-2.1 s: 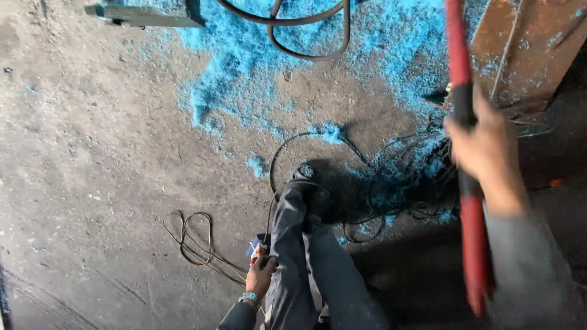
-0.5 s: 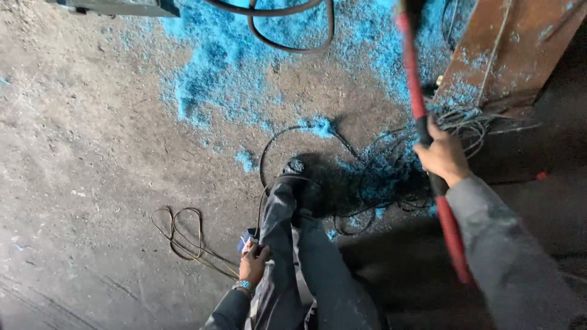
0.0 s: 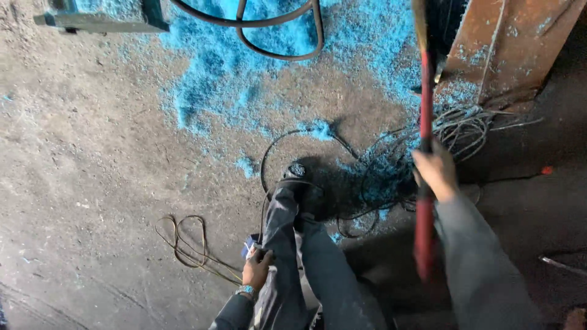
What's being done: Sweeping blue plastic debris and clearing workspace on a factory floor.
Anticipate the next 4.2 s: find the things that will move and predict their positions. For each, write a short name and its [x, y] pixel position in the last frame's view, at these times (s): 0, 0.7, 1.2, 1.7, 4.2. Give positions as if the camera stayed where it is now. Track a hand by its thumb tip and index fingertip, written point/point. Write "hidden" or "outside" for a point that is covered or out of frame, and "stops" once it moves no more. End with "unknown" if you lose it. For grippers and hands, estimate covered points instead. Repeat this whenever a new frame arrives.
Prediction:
broom with red and black handle: [427, 110] [283, 154] [181, 164] outside [300, 161]
extension socket with orange plug and cords: [252, 248] [241, 252] hidden hidden hidden
pile of blue plastic shavings: [238, 50] [196, 61] [38, 6] outside outside
left hand: [269, 250]/[267, 251] [209, 270]/[216, 271] [167, 253]/[166, 254] [73, 253]/[87, 257] [136, 173]/[132, 175]
right hand: [410, 155]/[416, 147] [284, 173]/[287, 169] [193, 214]/[199, 214] outside [265, 203]/[282, 197]

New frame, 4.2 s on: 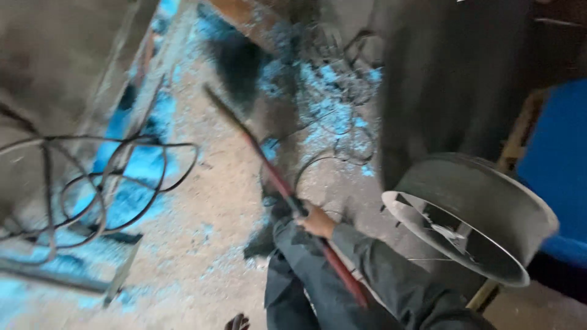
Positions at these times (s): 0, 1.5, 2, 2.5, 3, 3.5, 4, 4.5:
broom with red and black handle: [278, 182] [242, 195] [152, 198] [212, 221] [197, 189] [240, 285] [255, 303] [274, 289]
left hand: [239, 306]/[240, 310] [252, 311]/[256, 312] outside outside outside outside [265, 310]/[266, 317] [282, 297]/[284, 301]
right hand: [296, 221]/[299, 206] [291, 234]/[277, 207] [189, 216]/[171, 200] [255, 257]/[241, 232] [202, 202]/[186, 181] outside/[254, 326] [306, 321]/[305, 323] [355, 251]/[363, 245]

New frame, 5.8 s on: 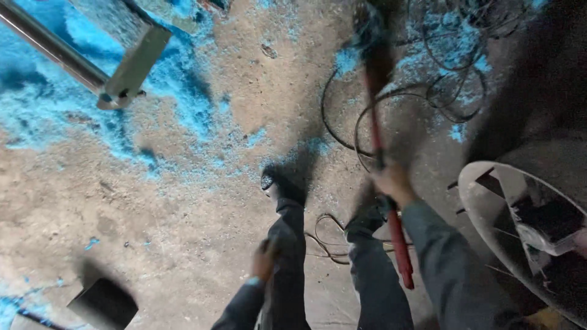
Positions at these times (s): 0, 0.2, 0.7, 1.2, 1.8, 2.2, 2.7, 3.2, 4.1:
broom with red and black handle: [378, 147] [329, 159] [256, 155] [54, 183] outside [32, 39] outside outside outside
pile of blue plastic shavings: [92, 87] [92, 87] [92, 87] outside outside outside outside outside outside
left hand: [276, 244]/[277, 242] [226, 267]/[231, 271] [223, 272]/[232, 273] [206, 285]/[217, 284] [136, 265]/[150, 264] [62, 256]/[80, 254] [31, 256]/[47, 256] [35, 262]/[49, 264] [23, 269]/[37, 270]
right hand: [375, 177]/[380, 173] [346, 197]/[349, 174] [260, 181]/[261, 176] [81, 235]/[78, 200] [15, 156]/[24, 126] [54, 107]/[56, 89] outside outside outside

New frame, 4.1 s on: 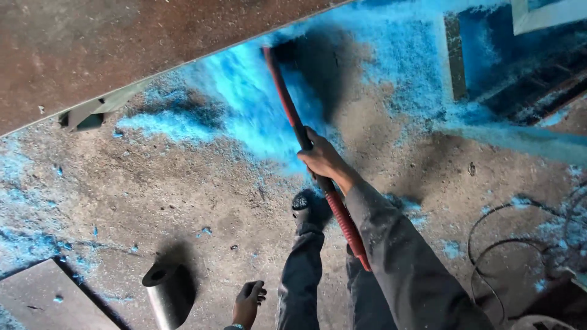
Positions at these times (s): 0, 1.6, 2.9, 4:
broom with red and black handle: [298, 128] [438, 311] [100, 229] [307, 167]
pile of blue plastic shavings: [248, 101] [179, 152] hidden hidden
left hand: [260, 282]/[262, 284] [296, 328]/[300, 329] outside [219, 306]/[223, 308]
right hand: [298, 155]/[299, 127] outside [116, 254]/[121, 264] [322, 208]/[322, 190]

